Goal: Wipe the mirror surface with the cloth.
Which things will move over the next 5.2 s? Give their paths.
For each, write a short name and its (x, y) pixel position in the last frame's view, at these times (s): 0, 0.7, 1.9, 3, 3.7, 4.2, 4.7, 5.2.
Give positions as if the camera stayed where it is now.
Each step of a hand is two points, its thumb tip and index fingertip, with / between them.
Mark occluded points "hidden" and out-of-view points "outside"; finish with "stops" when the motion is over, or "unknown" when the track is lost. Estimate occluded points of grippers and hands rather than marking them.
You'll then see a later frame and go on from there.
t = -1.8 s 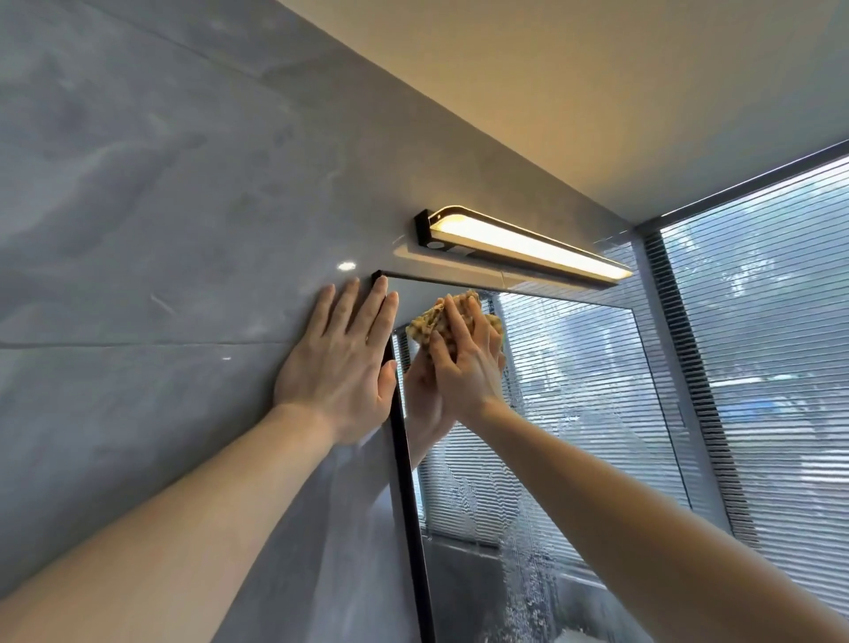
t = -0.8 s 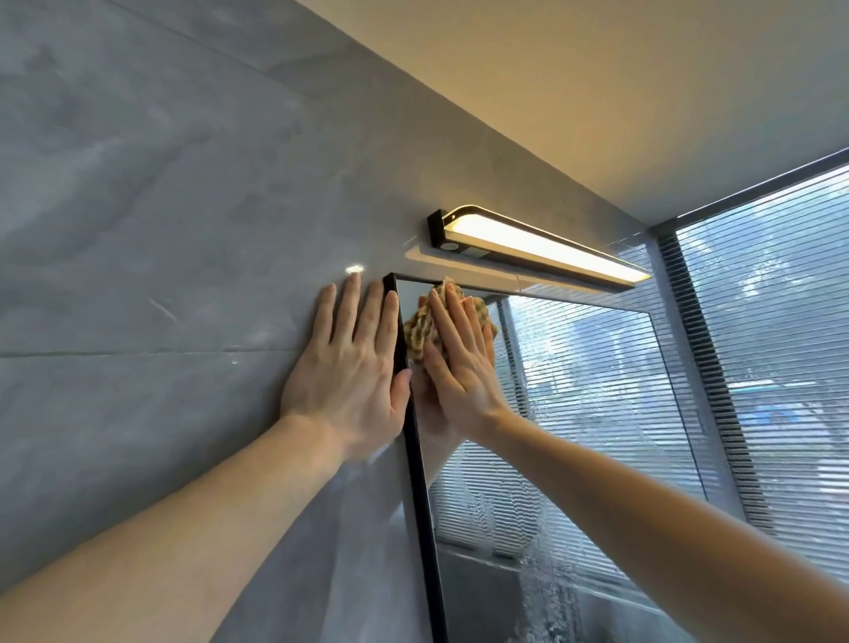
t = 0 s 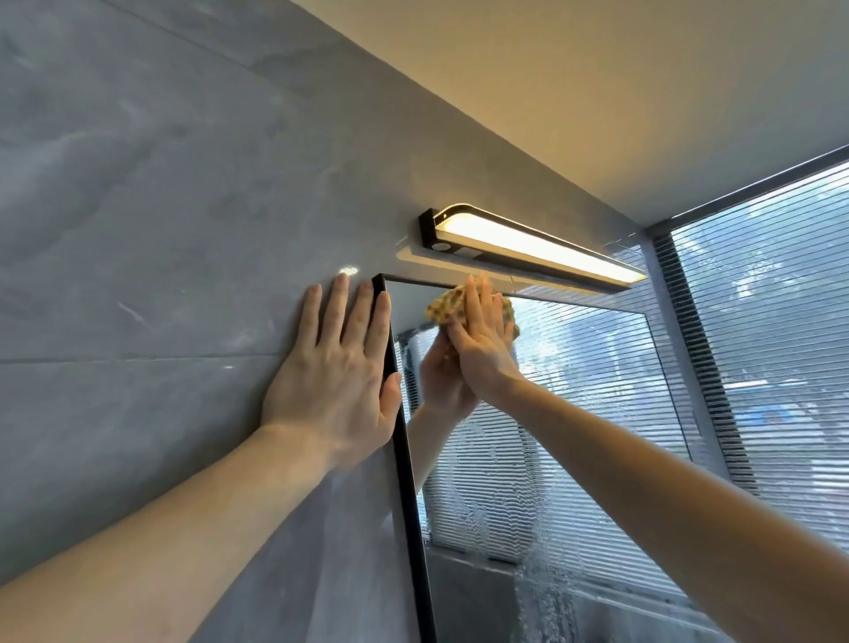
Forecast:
yellow-brown checkered cloth: (474, 313) (543, 327) (553, 332) (519, 331) (498, 368) (559, 394) (456, 369) (579, 415)
right hand: (449, 316)/(468, 276) (523, 317)/(544, 306) (534, 325)/(560, 309) (502, 333)/(518, 301) (481, 395)/(483, 345) (534, 386)/(556, 358) (446, 400)/(446, 343) (555, 398)/(578, 386)

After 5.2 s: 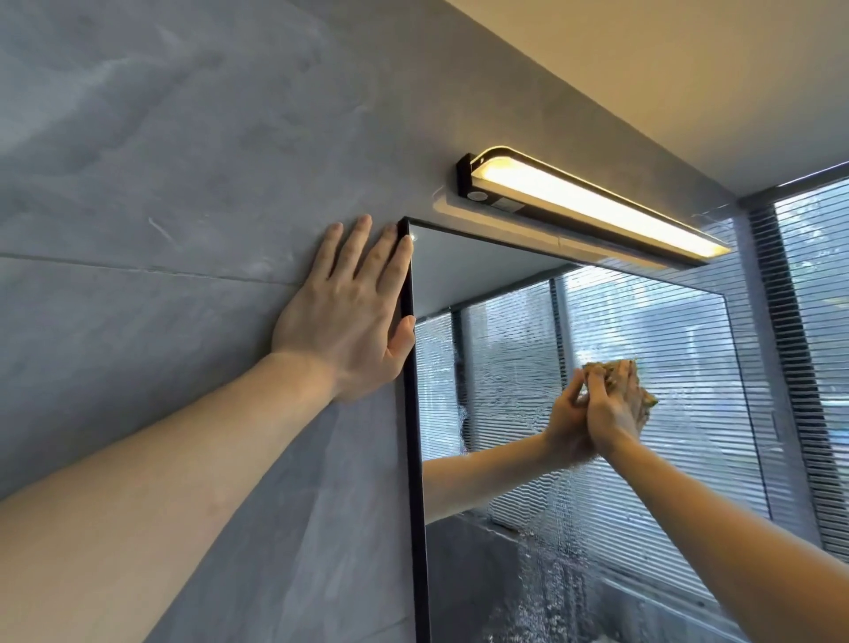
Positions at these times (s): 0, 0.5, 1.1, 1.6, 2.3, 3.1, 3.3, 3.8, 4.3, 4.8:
yellow-brown checkered cloth: (620, 391) (466, 365) (619, 396) (481, 311) (492, 434) (537, 496) (597, 420) (550, 413) (501, 451) (635, 464)
left hand: (412, 313)/(400, 232) (407, 313)/(399, 235) (411, 314)/(400, 233) (406, 314)/(400, 235) (396, 319)/(398, 234) stops
right hand: (593, 369)/(624, 361) (455, 407)/(459, 340) (594, 385)/(623, 369) (460, 332)/(471, 283) (473, 472)/(478, 405) (516, 538)/(523, 469) (577, 435)/(595, 394) (523, 436)/(549, 384) (488, 491)/(493, 424) (605, 459)/(633, 434)

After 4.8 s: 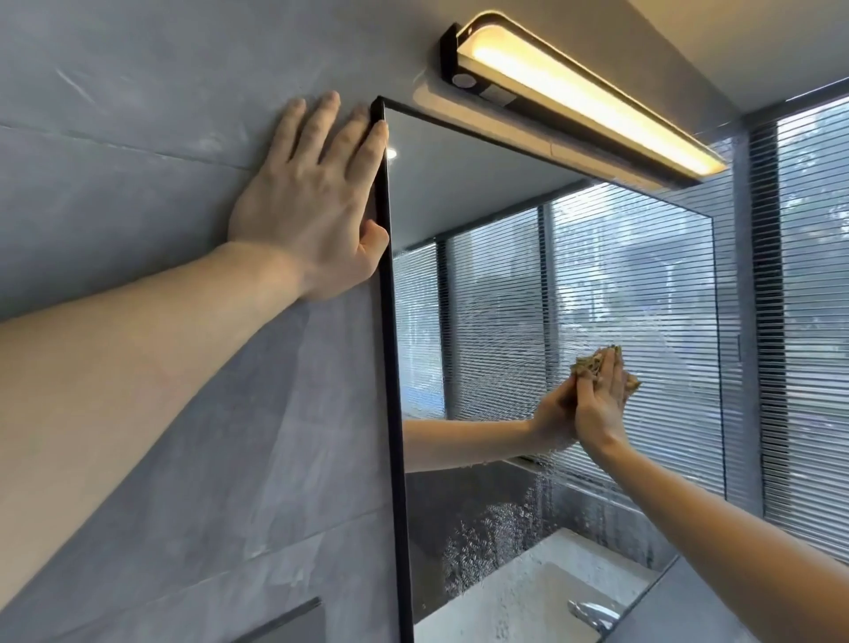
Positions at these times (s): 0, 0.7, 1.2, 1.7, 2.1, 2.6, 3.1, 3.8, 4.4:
yellow-brown checkered cloth: (608, 375) (488, 441) (596, 438) (449, 526) (596, 472) (527, 469) (501, 623) hidden hidden
left hand: (372, 218)/(373, 116) (371, 221)/(372, 119) (377, 221)/(370, 116) (375, 222)/(368, 115) (375, 216)/(369, 113) (378, 218)/(369, 115) (371, 221)/(360, 137) unknown
right hand: (580, 370)/(608, 348) (474, 483)/(482, 418) (568, 432)/(600, 406) (428, 583)/(430, 507) (573, 480)/(596, 443) (488, 489)/(527, 433) outside/(504, 590) unknown

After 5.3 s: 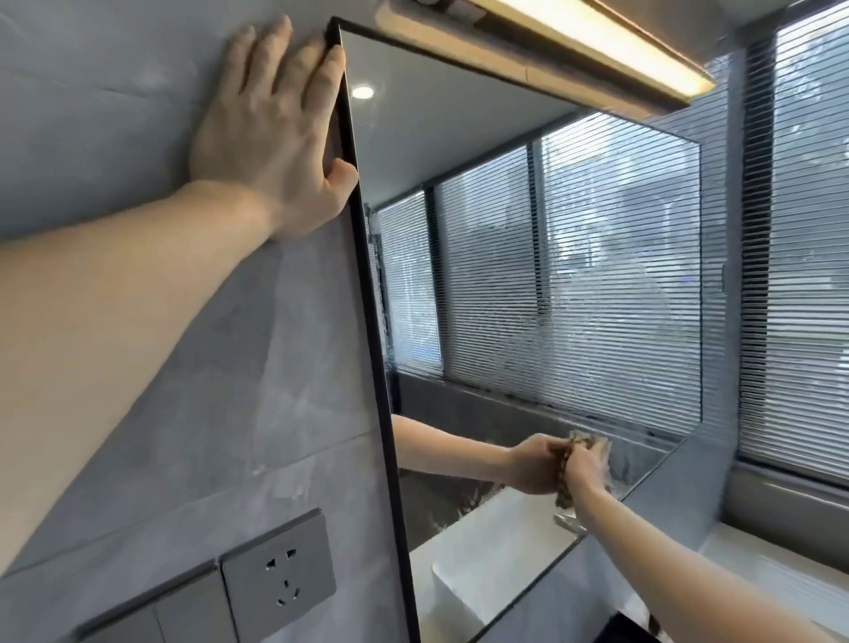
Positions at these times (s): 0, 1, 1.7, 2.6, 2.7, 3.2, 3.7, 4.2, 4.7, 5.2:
yellow-brown checkered cloth: (582, 463) (569, 498) (469, 305) (500, 148) (547, 175) (556, 160) (515, 121) (597, 242) (413, 162) (590, 241)
right hand: (585, 439)/(602, 441) (555, 480)/(580, 464) (443, 336)/(451, 278) (471, 178)/(485, 126) (520, 176)/(540, 142) (518, 131)/(541, 129) (494, 119)/(512, 80) (585, 214)/(600, 226) (381, 210)/(387, 134) (558, 220)/(590, 211)

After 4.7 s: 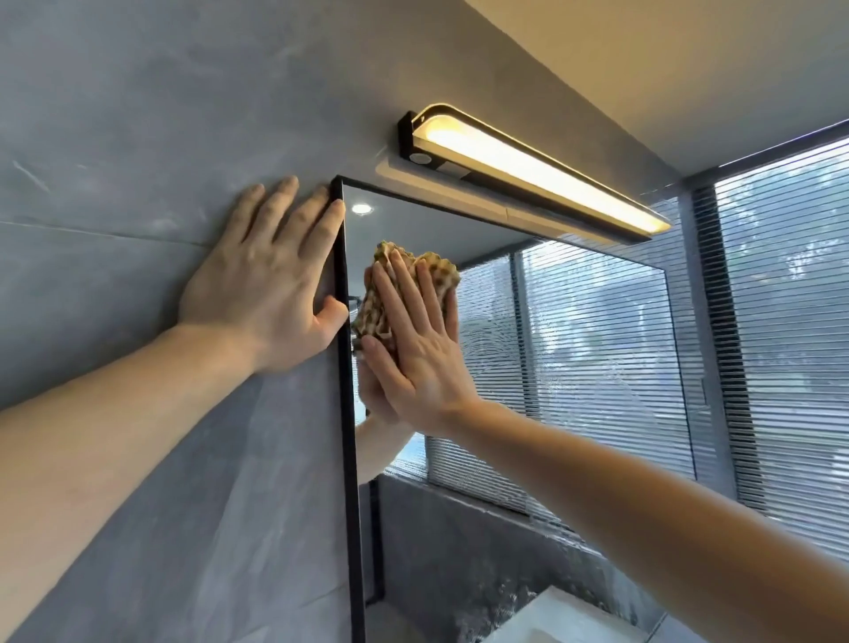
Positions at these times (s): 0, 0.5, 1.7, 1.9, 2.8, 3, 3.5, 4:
yellow-brown checkered cloth: (403, 294) (574, 361) (554, 395) (437, 390) (536, 457) (440, 505) (543, 513) (509, 562)
right hand: (369, 337)/(380, 269) (542, 340)/(572, 331) (529, 383)/(557, 364) (409, 427)/(427, 363) (509, 468)/(539, 425) (410, 555)/(432, 475) (526, 537)/(538, 487) (474, 589)/(508, 527)

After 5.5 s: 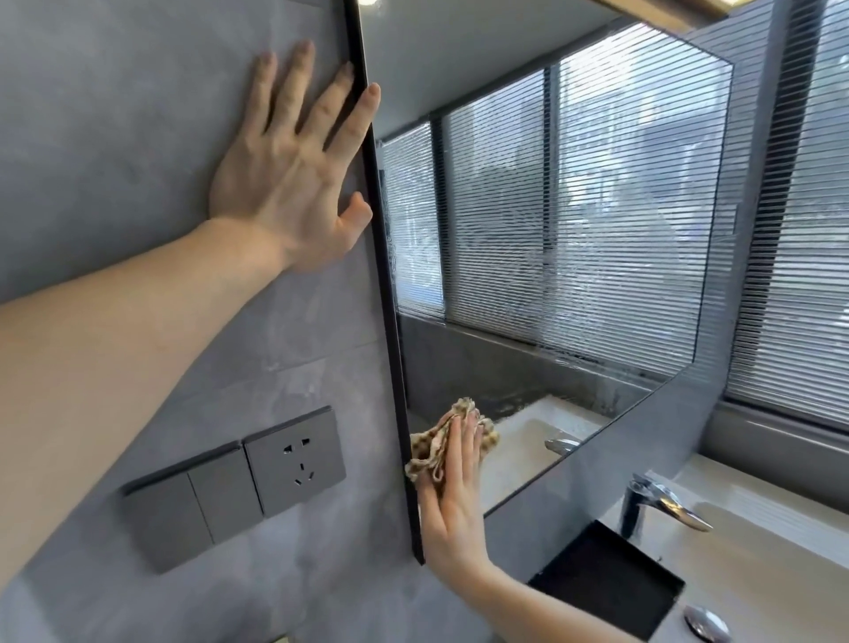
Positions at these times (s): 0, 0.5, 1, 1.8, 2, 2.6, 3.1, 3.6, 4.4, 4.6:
yellow-brown checkered cloth: (451, 441) (551, 425) (476, 491) (571, 406) (589, 390) (455, 423) (600, 338) (437, 215) (560, 149) (452, 57)
left hand: (362, 191)/(365, 78) (363, 190)/(366, 75) (359, 191)/(366, 76) (372, 212)/(368, 99) (372, 214)/(367, 97) (368, 219)/(370, 100) (368, 217)/(368, 94) (365, 220)/(367, 99) stops
right hand: (425, 470)/(460, 415) (540, 421)/(568, 412) (455, 500)/(496, 466) unknown

